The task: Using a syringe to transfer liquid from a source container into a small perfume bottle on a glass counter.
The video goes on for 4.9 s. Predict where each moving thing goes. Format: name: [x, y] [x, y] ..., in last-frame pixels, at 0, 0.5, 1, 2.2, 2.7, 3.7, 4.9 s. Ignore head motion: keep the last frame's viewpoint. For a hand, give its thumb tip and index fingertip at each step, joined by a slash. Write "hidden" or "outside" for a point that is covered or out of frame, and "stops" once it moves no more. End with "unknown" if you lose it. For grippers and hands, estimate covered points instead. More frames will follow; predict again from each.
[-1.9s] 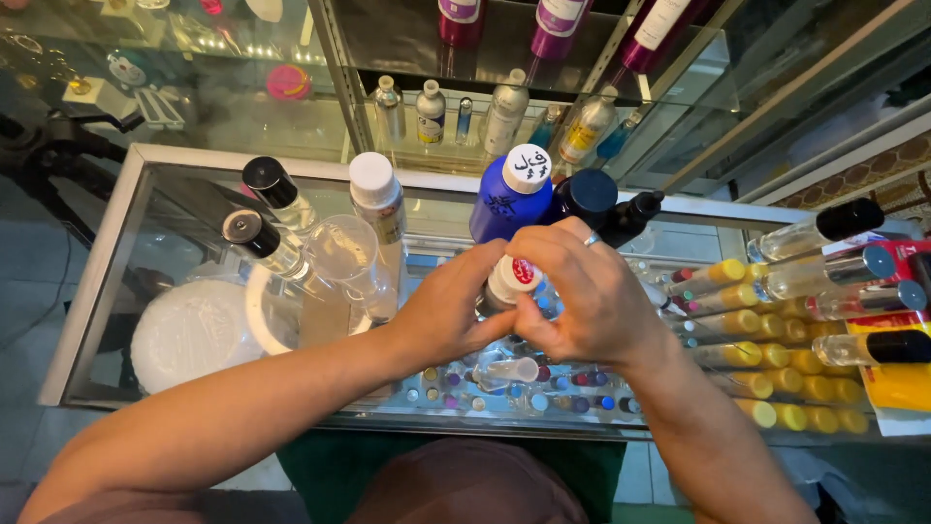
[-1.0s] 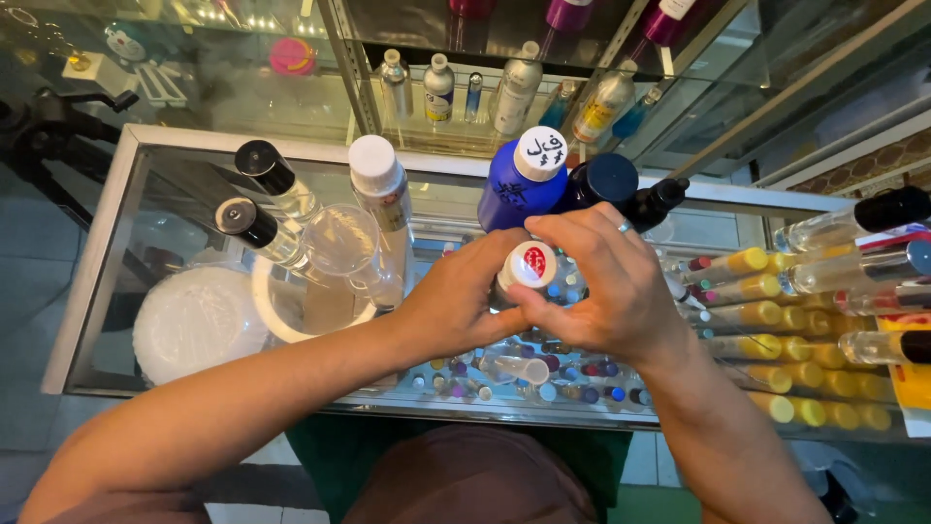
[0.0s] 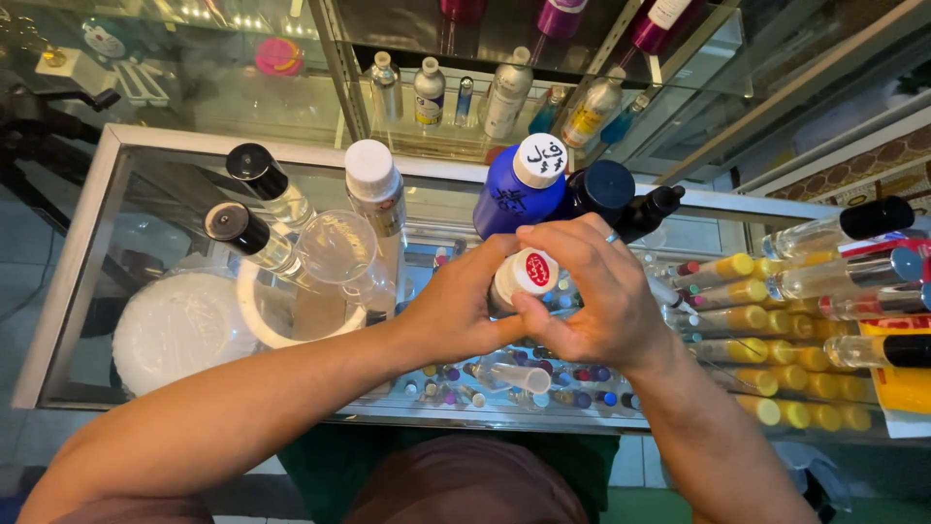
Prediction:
white screw cap with red sticker: [534, 271] [553, 261] [572, 275] hidden hidden hidden hidden
right hand: [506, 294]/[518, 236] [561, 294]/[516, 260] [583, 304]/[587, 284] [531, 305]/[531, 273] [541, 295]/[537, 264] [525, 276]/[531, 260] [528, 270]/[534, 269]

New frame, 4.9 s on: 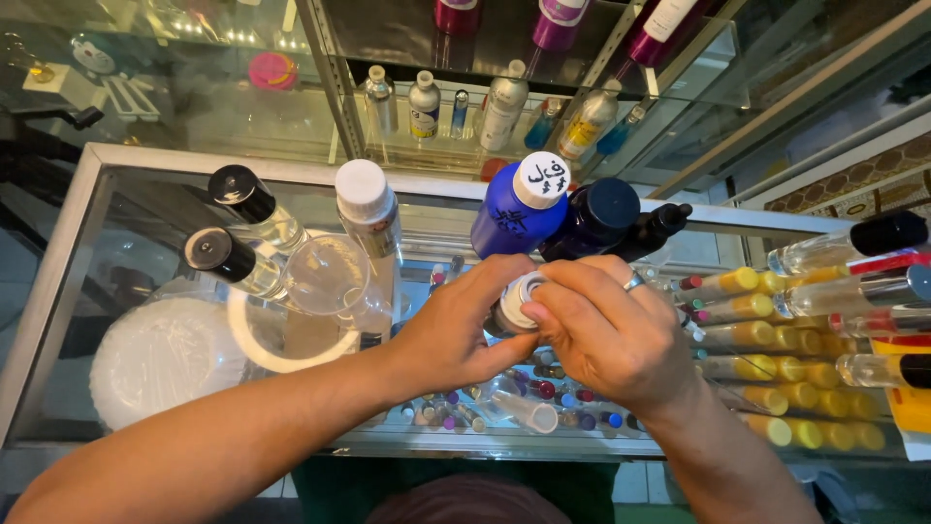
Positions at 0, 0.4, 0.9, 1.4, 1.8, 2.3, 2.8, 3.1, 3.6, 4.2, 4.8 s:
small aluminium bottle: [512, 309] [505, 312] [508, 314] [507, 312] [507, 313] [508, 319] [502, 321] [503, 321] [500, 323] [503, 330] [500, 317]
translucent inner bottle plug: [532, 290] [529, 296] [528, 297] [530, 292] [532, 292] [527, 283] [567, 316] hidden hidden hidden hidden
left hand: [543, 332]/[545, 269] [539, 340]/[547, 273] [541, 339]/[541, 278] [540, 343]/[535, 284] [540, 343]/[533, 283] [539, 341]/[542, 288] [536, 343]/[529, 289] [534, 340]/[528, 289] [528, 338]/[527, 289] [527, 354]/[524, 308] [526, 343]/[522, 300]
right hand: [531, 299]/[537, 297] [523, 316]/[534, 304] [524, 311]/[531, 310] [526, 318]/[538, 298] [530, 317]/[536, 295] [545, 314]/[520, 279] [526, 306]/[551, 315] [540, 305]/[525, 286] [529, 317]/[522, 291] [534, 331]/[524, 303] [555, 309]/[556, 299]

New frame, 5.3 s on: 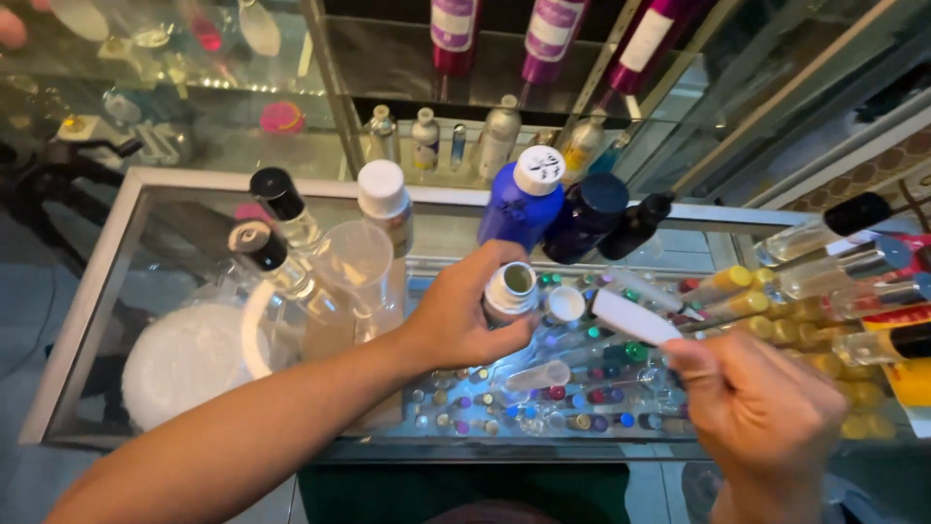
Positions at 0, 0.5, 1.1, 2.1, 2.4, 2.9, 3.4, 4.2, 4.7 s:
white handheld electric mixer: [634, 317] [614, 319] [614, 328] [642, 331] [809, 266] [773, 285] [624, 301] [601, 303] [601, 303]
clear syringe with long needle: [643, 288] [643, 288] [643, 288] [643, 288] [643, 288] [643, 288] [643, 288] [647, 285] [688, 334]
right hand: [676, 339]/[675, 351] [621, 358]/[643, 319] [618, 357]/[631, 319] [707, 387]/[682, 286] [895, 300]/[927, 222] [759, 359]/[824, 268] [632, 352]/[623, 294] [656, 312]/[646, 273] [697, 371]/[699, 248]

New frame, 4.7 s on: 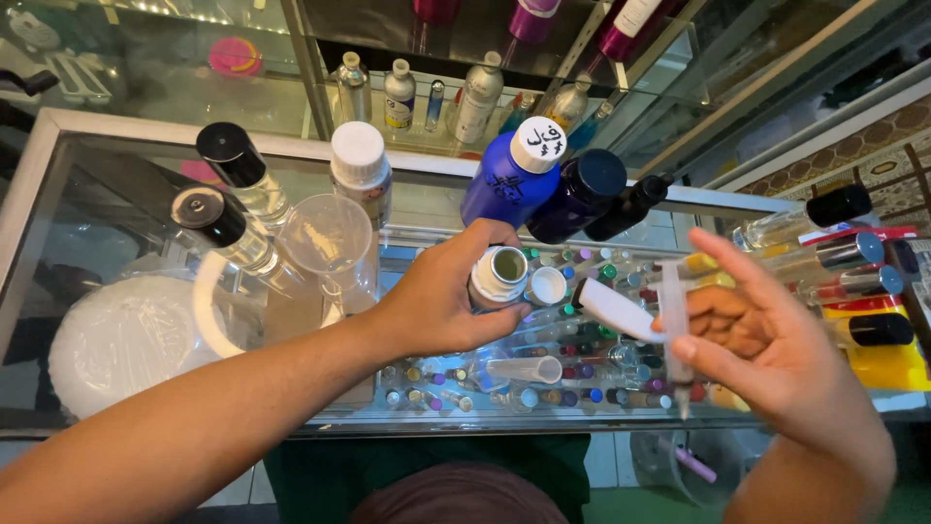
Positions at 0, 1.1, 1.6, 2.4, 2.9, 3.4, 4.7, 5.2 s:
clear syringe with long needle: [675, 323] [684, 173] [674, 182] [667, 197] [662, 199] [656, 199] [650, 202] [648, 203]
right hand: [681, 361]/[692, 236] [698, 188]/[685, 120] [731, 166]/[671, 170] [724, 186]/[671, 207] [717, 183]/[660, 211] [712, 178]/[649, 214] [740, 160]/[646, 207] [758, 160]/[648, 210]

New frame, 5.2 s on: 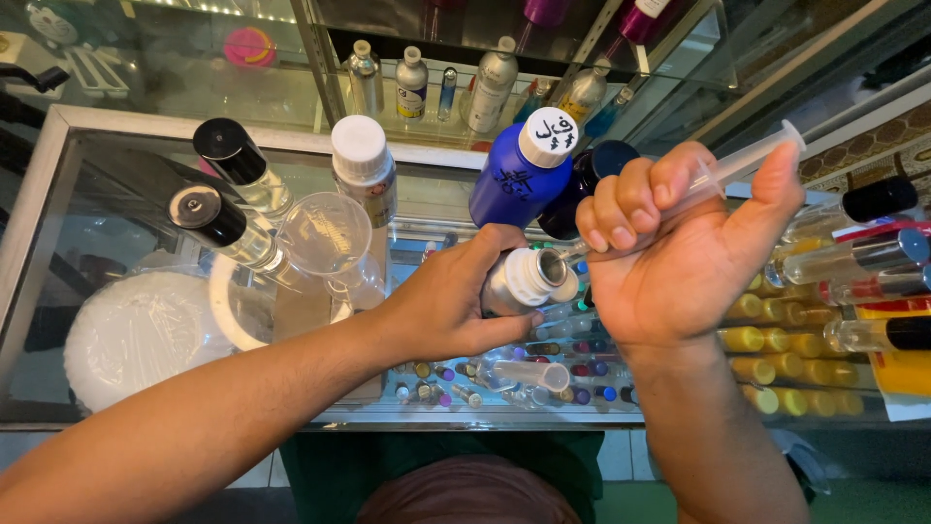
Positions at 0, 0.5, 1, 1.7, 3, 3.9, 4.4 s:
clear syringe with long needle: [665, 205] [665, 205] [665, 204] [751, 168] [756, 170] [758, 163] [779, 193]
left hand: [535, 326]/[525, 253] [537, 325]/[526, 252] [537, 323]/[525, 249] [537, 323]/[525, 252] [538, 310]/[527, 239] [505, 335]/[513, 233] [535, 416]/[527, 320]
right hand: [792, 156]/[665, 210] [805, 158]/[667, 218] [811, 162]/[666, 212] [741, 182]/[755, 127] [766, 176]/[850, 110] [788, 180]/[811, 138] [798, 189]/[789, 156]

